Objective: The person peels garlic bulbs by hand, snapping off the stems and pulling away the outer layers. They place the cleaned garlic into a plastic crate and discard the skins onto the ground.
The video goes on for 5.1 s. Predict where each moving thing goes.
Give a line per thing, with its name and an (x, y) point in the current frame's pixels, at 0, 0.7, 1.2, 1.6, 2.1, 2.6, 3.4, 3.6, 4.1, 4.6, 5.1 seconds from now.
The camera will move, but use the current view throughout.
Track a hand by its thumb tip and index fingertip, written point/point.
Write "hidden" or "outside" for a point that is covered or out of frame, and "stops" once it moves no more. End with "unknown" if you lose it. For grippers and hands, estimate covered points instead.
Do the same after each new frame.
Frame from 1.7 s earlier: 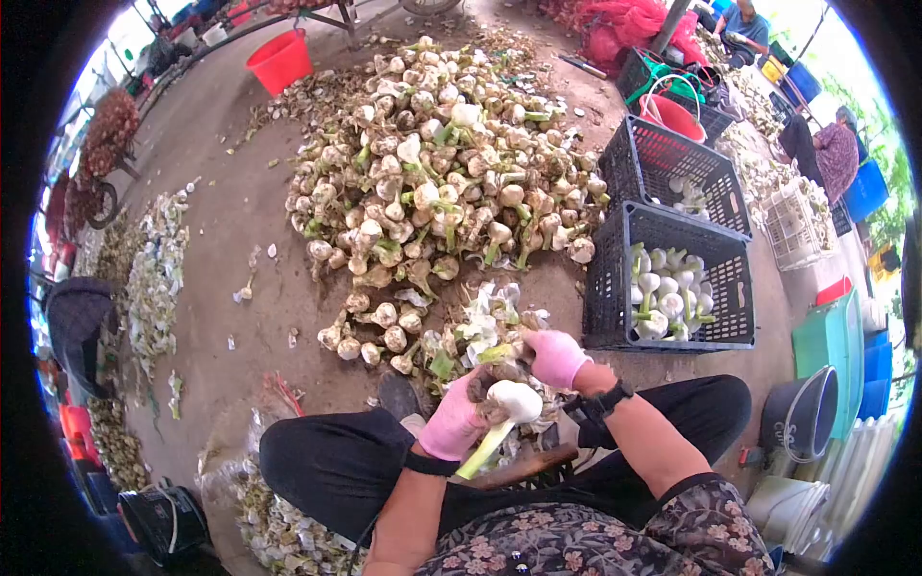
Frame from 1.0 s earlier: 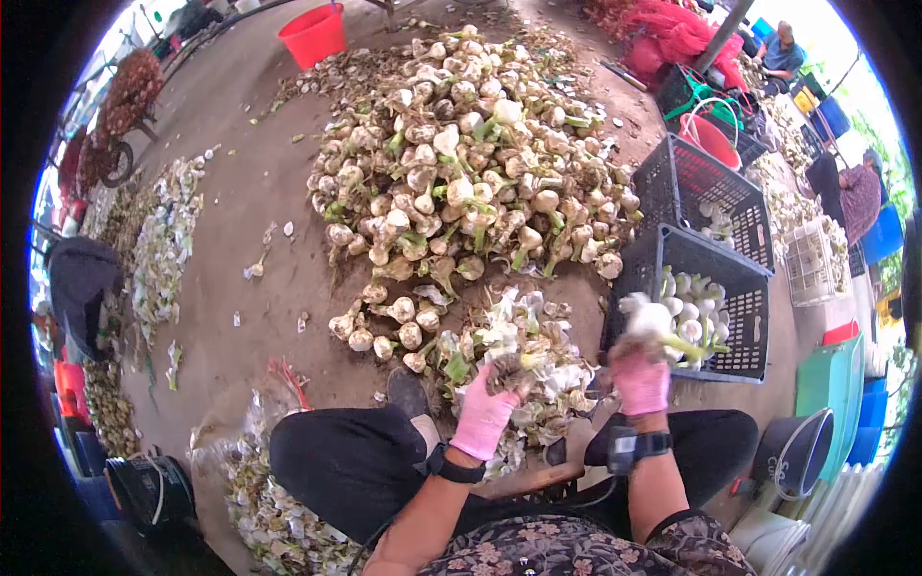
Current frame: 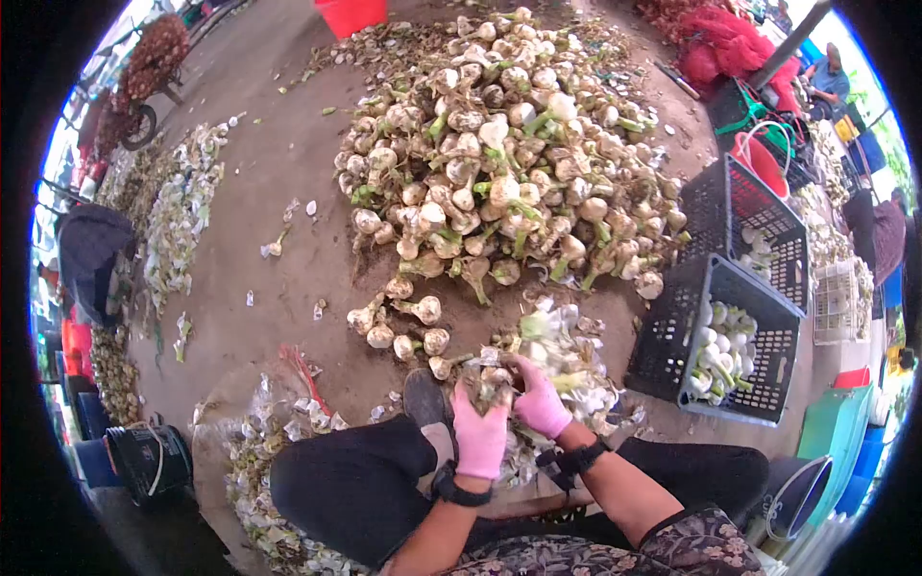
small garlic bulb with green stem: (493, 383) (524, 444) (523, 425) (525, 423) (534, 427) (532, 423) (551, 425) (556, 426) (551, 434) (557, 435) (554, 445)
small dark knife: hidden (547, 411) (562, 411) (557, 402) (573, 413) hidden hidden hidden (573, 427) (584, 434) (577, 427)
left hand: (501, 395)/(480, 374) (533, 438)/(516, 399) (512, 416)/(506, 387) (526, 420)/(518, 393) (535, 423)/(516, 387) (528, 425)/(512, 389) (538, 428)/(537, 396) (540, 431)/(538, 396) (540, 436)/(543, 410) (536, 427)/(543, 404) (537, 441)/(555, 419)
right hand: (504, 392)/(498, 360) (540, 407)/(538, 386) (560, 411)/(565, 382) (561, 403)/(571, 378) (575, 416)/(572, 387) (576, 409)/(576, 385) (594, 404)/(584, 368) (584, 422)/(573, 398) (580, 424)/(574, 408) (586, 430)/(576, 411) (577, 425)/(581, 413)

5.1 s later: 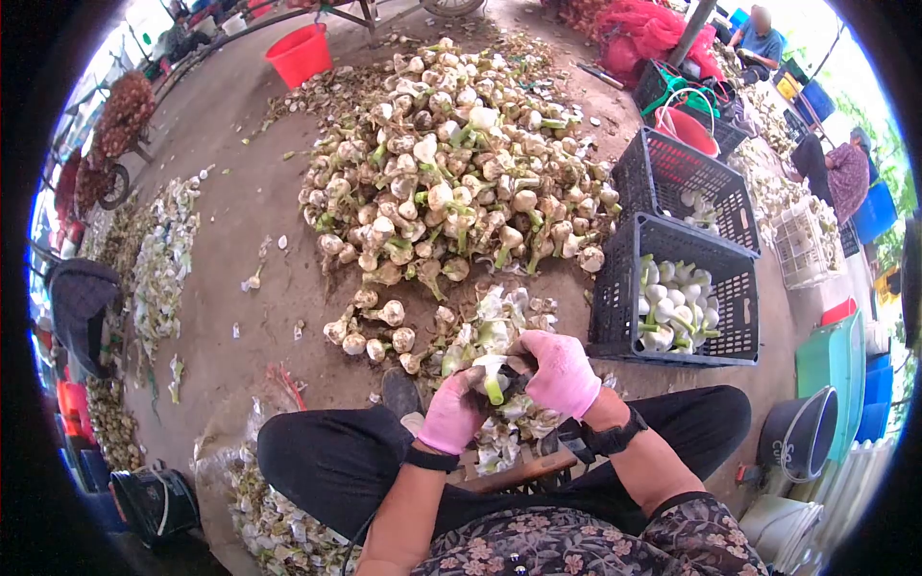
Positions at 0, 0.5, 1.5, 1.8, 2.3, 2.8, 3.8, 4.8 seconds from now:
garlic bulb with short stem: (455, 268) (455, 268) (455, 268) (455, 268) (455, 268) (455, 268) (455, 268) (475, 354)
left hand: (482, 381)/(498, 363) (490, 375)/(501, 358) (522, 397)/(493, 349) (509, 394)/(481, 353) (513, 387)/(479, 346) (504, 396)/(480, 353) (489, 386)/(483, 356) (478, 370)/(450, 332)
right hand: (518, 364)/(520, 354) (530, 368)/(517, 344) (519, 369)/(512, 351) (515, 377)/(509, 365) (528, 359)/(534, 328) (518, 384)/(506, 374) (522, 264)/(515, 256) (474, 329)/(468, 317)

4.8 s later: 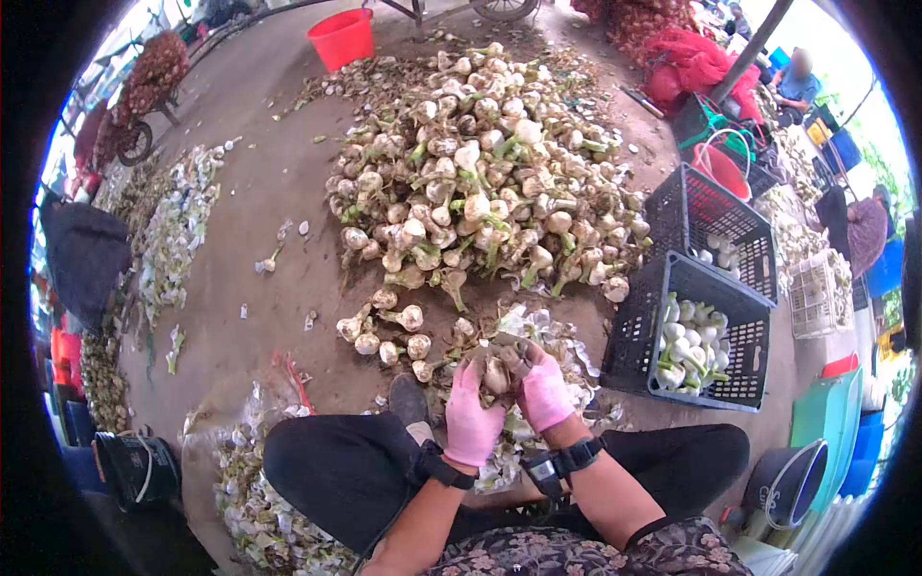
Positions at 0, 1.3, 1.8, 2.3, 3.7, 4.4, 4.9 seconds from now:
garlic bulb with short stem: (496, 374) (482, 397) (516, 401) (507, 391) (739, 308) hidden hidden
garlic bulb with green stem: hidden hidden hidden hidden hidden (506, 305) (502, 365)
small dark knife: hidden (530, 414) (541, 401) (552, 388) hidden hidden (533, 370)
left hand: (503, 395)/(480, 354) (445, 367)/(460, 374) (523, 423)/(510, 375) (511, 402)/(509, 372) (504, 403)/(496, 370) (510, 396)/(493, 367) (500, 394)/(483, 353)
right hand: (504, 354)/(498, 340) (516, 410)/(509, 386) (567, 352)/(552, 328) (546, 390)/(536, 373) (677, 311)/(684, 293) (530, 319)/(529, 304) (521, 351)/(516, 337)

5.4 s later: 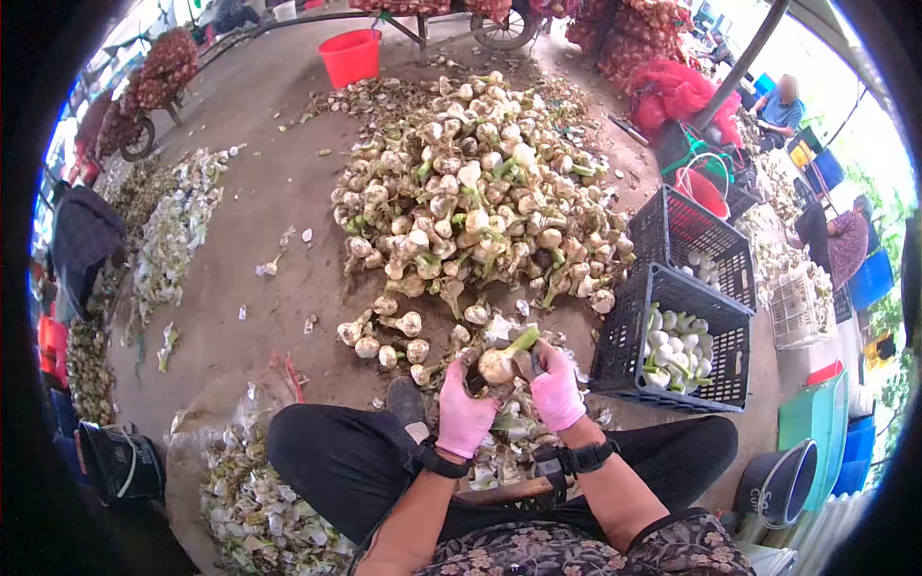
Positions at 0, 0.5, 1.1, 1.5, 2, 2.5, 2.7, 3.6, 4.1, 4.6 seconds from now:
garlic bulb with green stem: (496, 366) (506, 373) (520, 384) (522, 381) (524, 387) (566, 354) (660, 334) hidden hidden hidden
garlic bulb with thin stem: (475, 314) (475, 314) (475, 314) (475, 314) (475, 314) (475, 314) (475, 314) (495, 371) (511, 373) (503, 366)
small dark knife: (526, 366) (549, 370) (552, 341) (554, 375) hidden hidden hidden hidden hidden hidden
left hand: (503, 390)/(483, 353) (474, 359)/(508, 363) (519, 405)/(507, 367) (516, 402)/(506, 362) (506, 382)/(504, 358) (516, 388)/(504, 364) (515, 397)/(502, 370) (498, 381)/(483, 357) (507, 397)/(485, 355) (496, 391)/(475, 353)
right hand: (515, 357)/(514, 346) (536, 364)/(535, 345) (549, 347)/(544, 325) (539, 371)/(533, 355) (532, 373)/(525, 362) (562, 369)/(562, 344) (639, 339)/(628, 328) (497, 371)/(495, 350) (510, 354)/(507, 340) (512, 353)/(506, 347)

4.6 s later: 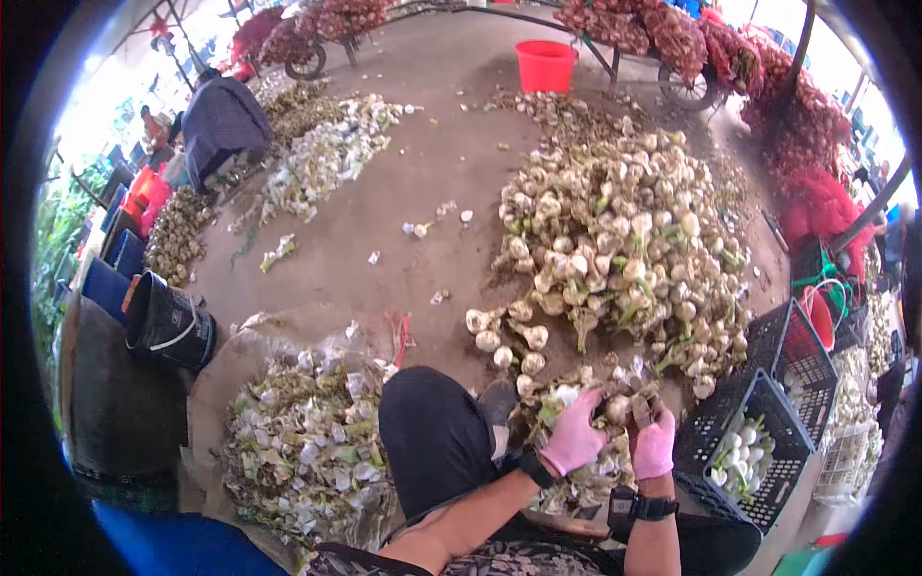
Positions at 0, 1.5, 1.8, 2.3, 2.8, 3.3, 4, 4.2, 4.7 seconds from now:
garlic bulb with thin stem: (618, 409) (615, 426) (621, 430) (625, 426) (628, 445) (628, 435) (623, 427) (613, 419) (637, 419)
small dark knife: hidden (644, 418) (649, 422) (659, 430) (657, 435) hidden hidden hidden hidden
left hand: (607, 428)/(606, 388) (617, 446)/(613, 409) (617, 454)/(623, 410) (628, 434)/(628, 411) (623, 440)/(628, 424) (635, 448)/(630, 407) (639, 429)/(626, 406) (624, 417)/(610, 402) (602, 443)/(609, 432)
right hand: (638, 401)/(633, 393) (642, 416)/(645, 396) (635, 422)/(640, 405) (650, 429)/(649, 415) (647, 433)/(651, 422) (656, 430)/(656, 414) (641, 456)/(641, 414) (640, 456)/(644, 406) (659, 433)/(655, 425)

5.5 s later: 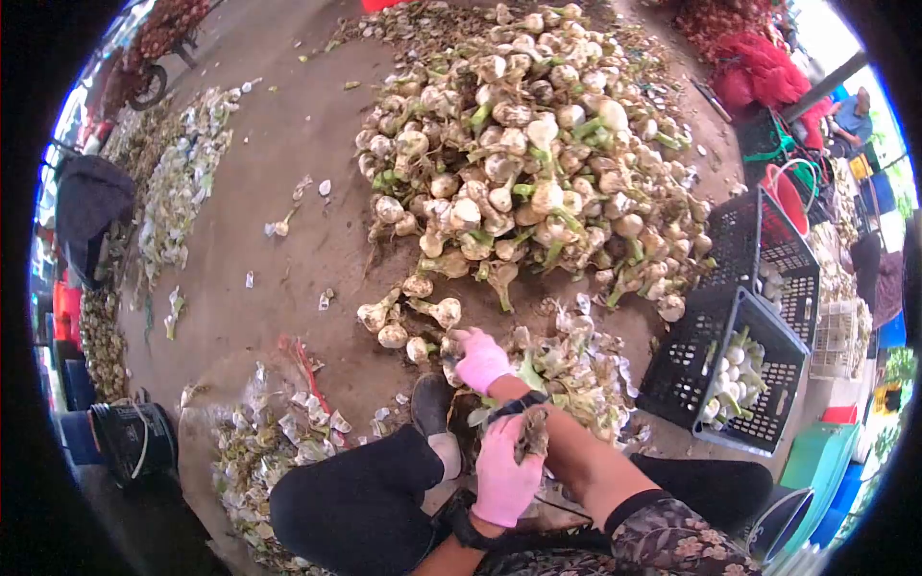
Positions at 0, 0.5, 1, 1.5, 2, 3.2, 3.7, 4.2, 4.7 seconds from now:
large garlic bulb with thick stem: (452, 347) (509, 393) (560, 428) (560, 423) (559, 427) (571, 448) (565, 433) (576, 455) (567, 455)
small dark knife: hidden hidden (593, 426) (601, 434) (615, 445) (616, 463) (626, 443) (623, 456) (618, 473)
left hand: (537, 444)/(528, 418) (521, 427)/(493, 393) (558, 464)/(567, 428) (563, 465)/(550, 413) (572, 471)/(568, 425) (582, 475)/(579, 437) (563, 473)/(579, 453) (572, 490)/(593, 460) (588, 480)/(581, 439)
right hand: (456, 357)/(456, 334) (518, 409)/(512, 380) (571, 424)/(578, 395) (601, 438)/(597, 401) (601, 444)/(609, 409) (624, 463)/(614, 445) (605, 448)/(608, 421) (624, 425)/(609, 417) (626, 470)/(609, 457)

